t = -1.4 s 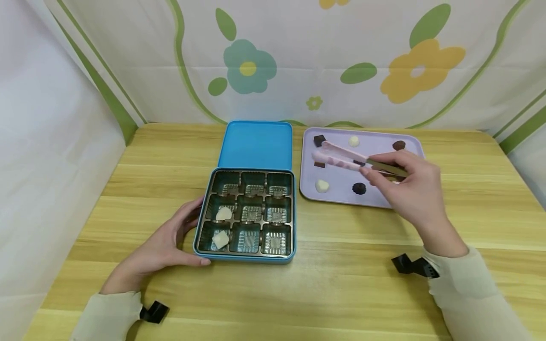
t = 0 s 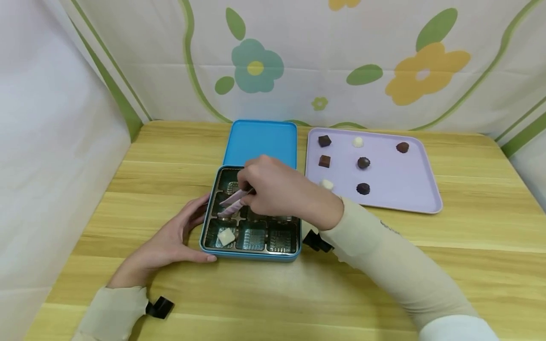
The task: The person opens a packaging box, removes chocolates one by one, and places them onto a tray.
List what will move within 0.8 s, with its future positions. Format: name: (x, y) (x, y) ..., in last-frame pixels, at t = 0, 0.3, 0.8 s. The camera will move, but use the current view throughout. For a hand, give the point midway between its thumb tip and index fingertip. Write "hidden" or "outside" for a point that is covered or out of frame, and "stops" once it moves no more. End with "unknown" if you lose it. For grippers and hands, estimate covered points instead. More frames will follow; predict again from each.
pink-tipped metal tongs: (242, 197) (247, 198) (262, 200)
right hand: (243, 199) (248, 199) (265, 200)

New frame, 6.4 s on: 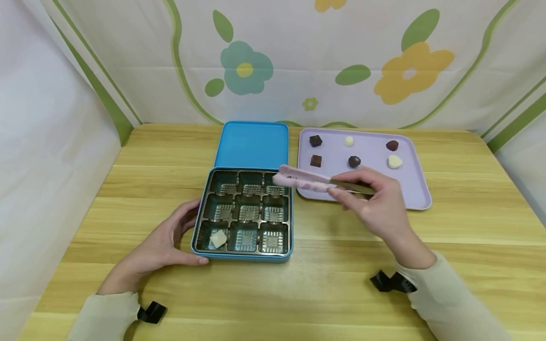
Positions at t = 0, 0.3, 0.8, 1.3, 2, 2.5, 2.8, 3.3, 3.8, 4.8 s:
pink-tipped metal tongs: (328, 185) (277, 212) (237, 227) (226, 230) (226, 230) (234, 226) (243, 222) (266, 210) (296, 199) (402, 181)
white square chocolate: (218, 239) (218, 239) (218, 239) (218, 239) (215, 240) (213, 239) (214, 233) (227, 216) (256, 200) (359, 175)
right hand: (334, 188) (282, 215) (239, 230) (231, 229) (235, 226) (236, 227) (246, 223) (269, 212) (302, 200) (409, 184)

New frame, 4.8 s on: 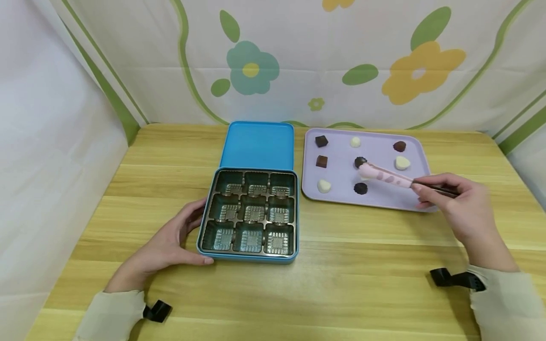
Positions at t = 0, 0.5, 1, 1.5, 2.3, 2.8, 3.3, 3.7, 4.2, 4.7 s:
pink-tipped metal tongs: (409, 183) (443, 193) (453, 192) (453, 191) (418, 202) (393, 219) (391, 226) (391, 224) (395, 226) hidden
white square chocolate: (366, 176) (397, 185) (408, 190) stops
right hand: (417, 186) (453, 194) (466, 192) (466, 191) (429, 201) (401, 222) (396, 233) (397, 228) (400, 229) unknown

